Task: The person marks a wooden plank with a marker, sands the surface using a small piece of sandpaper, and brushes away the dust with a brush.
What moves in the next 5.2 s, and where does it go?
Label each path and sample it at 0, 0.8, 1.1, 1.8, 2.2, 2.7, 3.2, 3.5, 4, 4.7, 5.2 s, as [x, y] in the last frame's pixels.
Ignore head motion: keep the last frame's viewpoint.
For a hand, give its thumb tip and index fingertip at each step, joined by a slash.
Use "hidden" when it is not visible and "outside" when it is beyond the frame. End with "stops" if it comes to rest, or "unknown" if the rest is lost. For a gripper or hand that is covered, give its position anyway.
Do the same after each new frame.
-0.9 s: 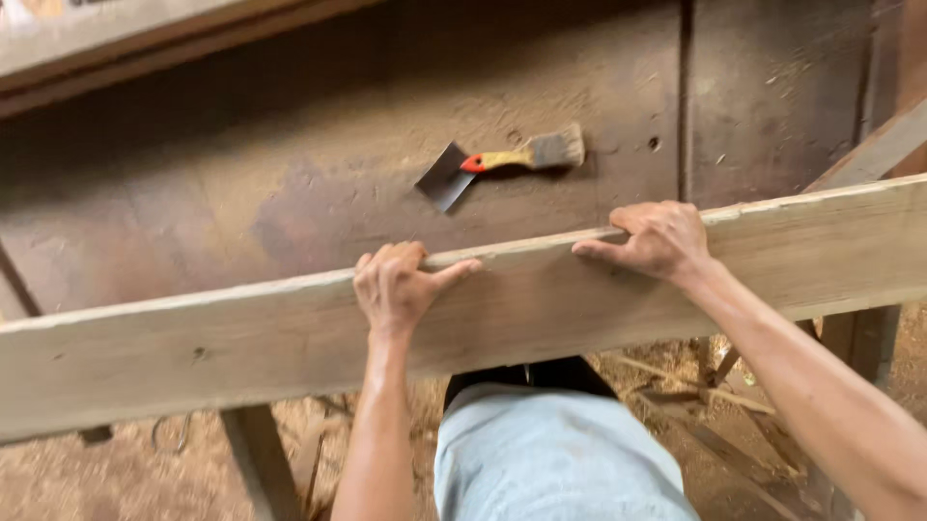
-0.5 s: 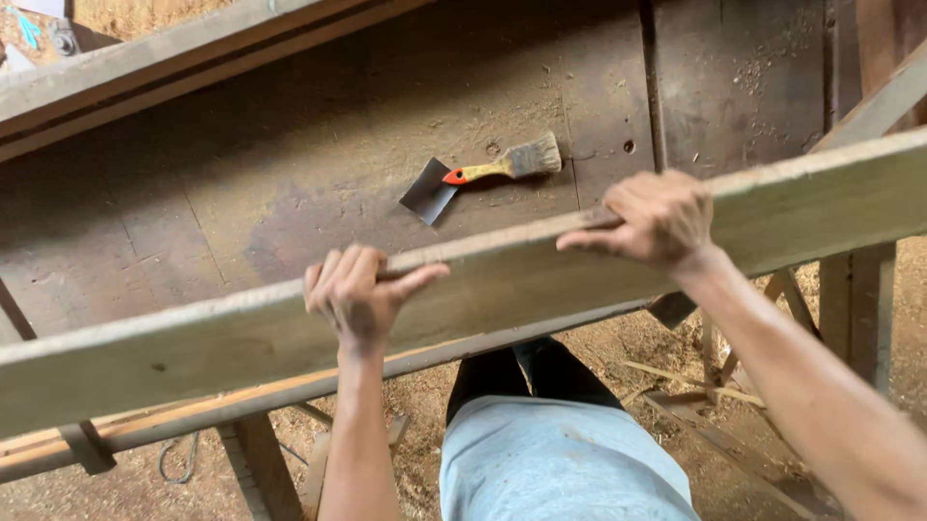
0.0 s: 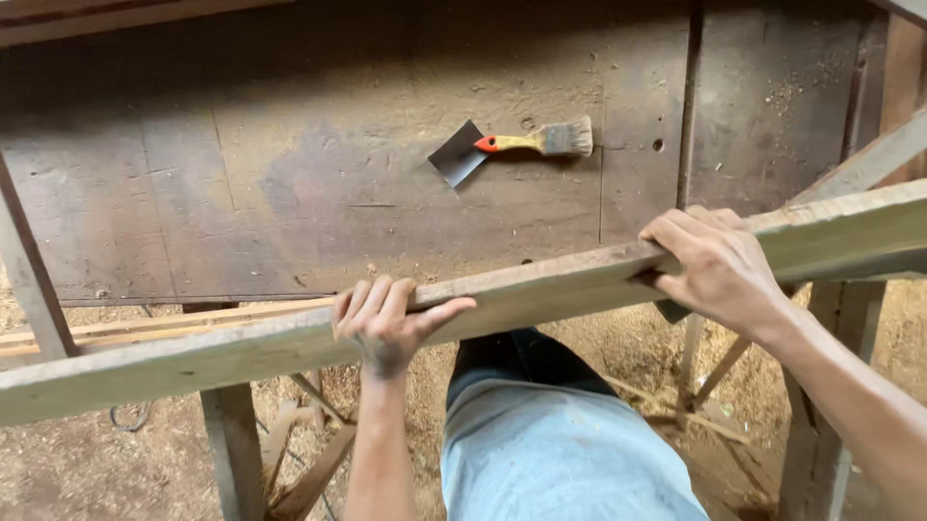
long wooden plank: [485, 302] [449, 327] [464, 319] [481, 352] [493, 362] [504, 339] [531, 368] [534, 374] [545, 372] [523, 375] [468, 376]
left hand: [474, 304]/[414, 301] [465, 320]/[403, 308] [463, 334]/[407, 315] [413, 375]/[410, 360] [411, 411]/[444, 355] [424, 387]/[444, 325] [550, 354]/[534, 303] [548, 335]/[524, 283] [546, 326]/[518, 273] [531, 295]/[503, 281] [510, 294]/[488, 280]
right hand: [651, 282]/[656, 254] [661, 272]/[661, 261] [671, 301]/[662, 292] [773, 412]/[756, 413] [659, 396]/[653, 391] [636, 360]/[635, 348] [643, 350]/[635, 335] [663, 342]/[646, 327] [662, 345]/[640, 338] [684, 356]/[671, 345] [631, 360]/[659, 390]

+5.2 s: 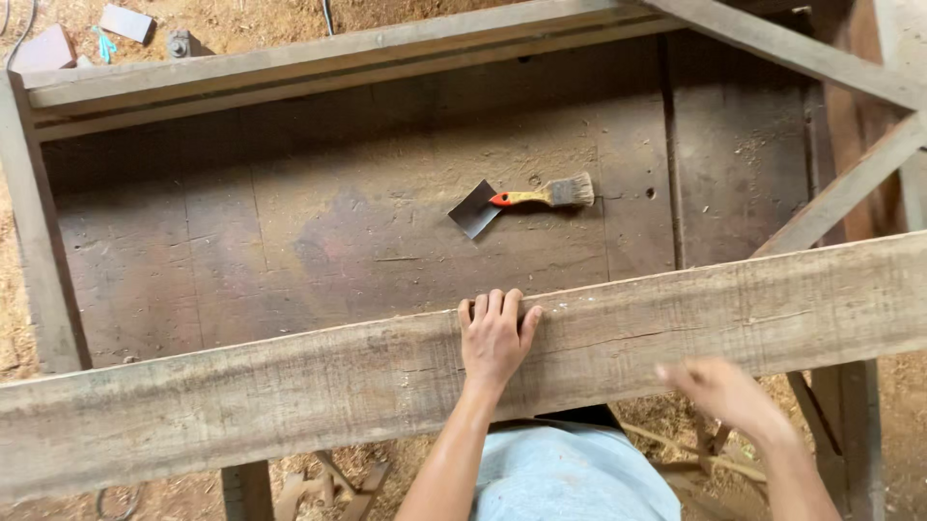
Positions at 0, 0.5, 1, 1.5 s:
long wooden plank: [521, 357] [468, 337] stops
brush with yellow and red handle: [543, 194] [526, 198] [509, 246] [524, 239]
small dark sandpaper piece: [477, 210] [477, 210] [459, 243] [466, 233]
left hand: [538, 306]/[516, 295] [468, 231]/[443, 200] [464, 262]/[440, 237] [456, 228]/[455, 241]
right hand: [655, 370]/[685, 399] [519, 213]/[513, 193] [507, 260]/[500, 247] [523, 256]/[520, 244]

